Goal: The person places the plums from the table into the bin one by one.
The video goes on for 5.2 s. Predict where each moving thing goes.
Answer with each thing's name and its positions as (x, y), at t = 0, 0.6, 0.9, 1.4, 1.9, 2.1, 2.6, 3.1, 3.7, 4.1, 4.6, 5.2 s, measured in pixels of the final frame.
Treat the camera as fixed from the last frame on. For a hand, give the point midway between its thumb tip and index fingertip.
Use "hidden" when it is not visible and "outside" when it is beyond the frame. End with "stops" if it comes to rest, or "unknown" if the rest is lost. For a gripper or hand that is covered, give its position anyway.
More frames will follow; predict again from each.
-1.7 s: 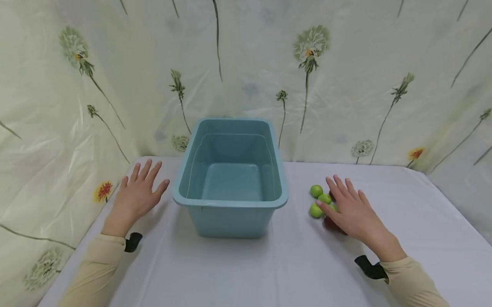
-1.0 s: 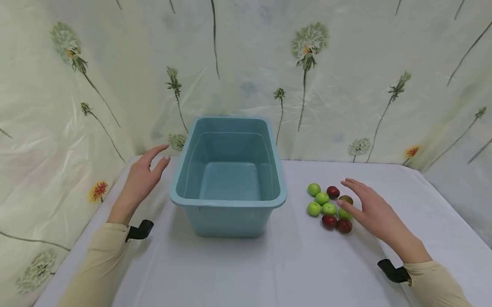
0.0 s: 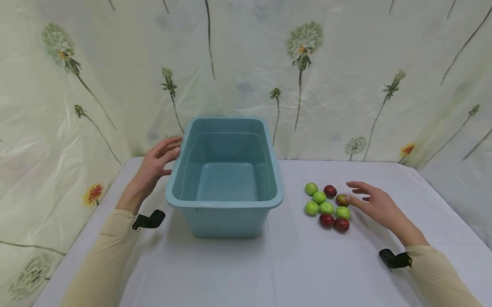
red and yellow-green plum: (342, 200) (342, 200) (341, 200) (340, 200) (340, 198) (338, 195) (332, 191) (319, 186) (308, 178) (301, 170) (294, 162) (293, 152)
right hand: (352, 190) (349, 192) (347, 194) (346, 197) (345, 194) (343, 191) (337, 188) (325, 184) (315, 176) (310, 168) (302, 161) (302, 151)

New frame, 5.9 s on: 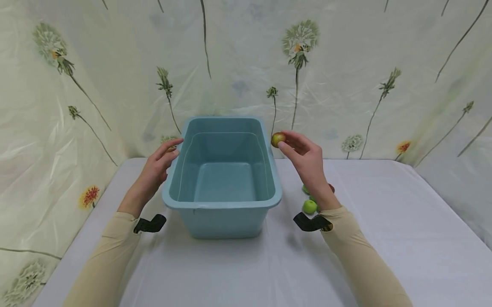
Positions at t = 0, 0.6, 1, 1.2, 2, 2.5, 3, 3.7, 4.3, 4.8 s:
red and yellow-green plum: (278, 140) (264, 133) (253, 132) (245, 134) (228, 149) (244, 189) stops
right hand: (289, 139) (276, 133) (266, 131) (259, 133) (240, 150) (241, 153) (257, 144) (282, 145) (299, 155) (310, 162)

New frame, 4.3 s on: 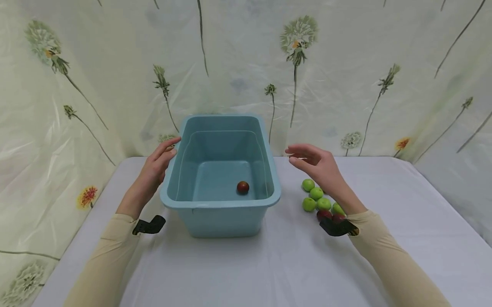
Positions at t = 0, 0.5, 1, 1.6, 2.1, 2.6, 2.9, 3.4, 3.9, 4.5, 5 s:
dark red plum: (327, 186) (327, 186) (327, 186) (327, 186) (327, 186) (326, 186) (325, 184) (319, 177) (310, 172) (300, 165) (294, 161)
right hand: (297, 153) (309, 160) (322, 165) (329, 173) (331, 180) (332, 184) (331, 182) (326, 175) (317, 171) (308, 164) (303, 159)

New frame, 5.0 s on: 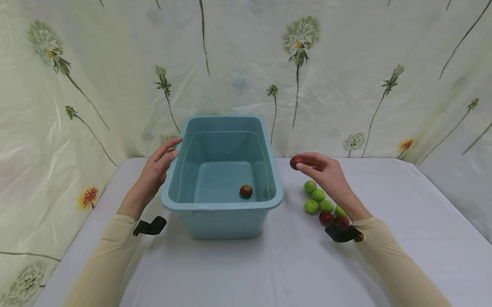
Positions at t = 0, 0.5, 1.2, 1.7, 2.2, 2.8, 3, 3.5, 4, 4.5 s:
dark red plum: (297, 163) (292, 155) (282, 139) (271, 131) (259, 130) (248, 131) (244, 132) (235, 139) (234, 144) (238, 179)
right hand: (305, 160) (302, 153) (293, 137) (282, 130) (271, 129) (257, 130) (254, 131) (245, 138) (242, 144) (247, 141)

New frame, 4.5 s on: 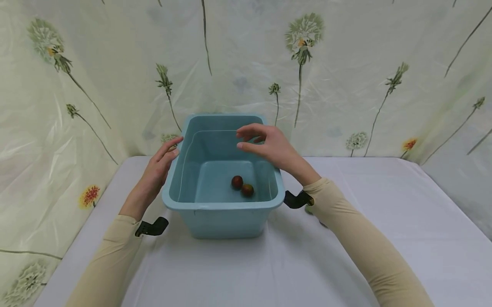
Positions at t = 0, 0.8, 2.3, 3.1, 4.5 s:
right hand: (248, 140) (273, 138) (309, 167) (318, 178) (319, 176)

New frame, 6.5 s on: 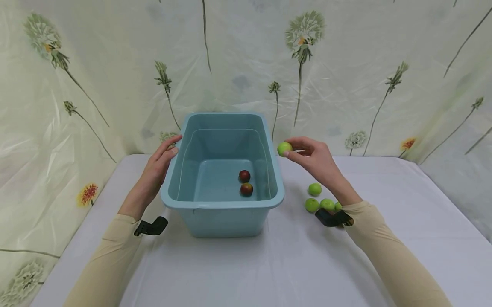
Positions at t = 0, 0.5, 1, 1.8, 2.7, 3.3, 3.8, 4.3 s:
green plum: (284, 149) (282, 136) (269, 125) (239, 131) (232, 154) hidden hidden (253, 199)
right hand: (293, 148) (291, 135) (278, 125) (249, 130) (240, 145) (248, 145) (271, 141) (290, 151)

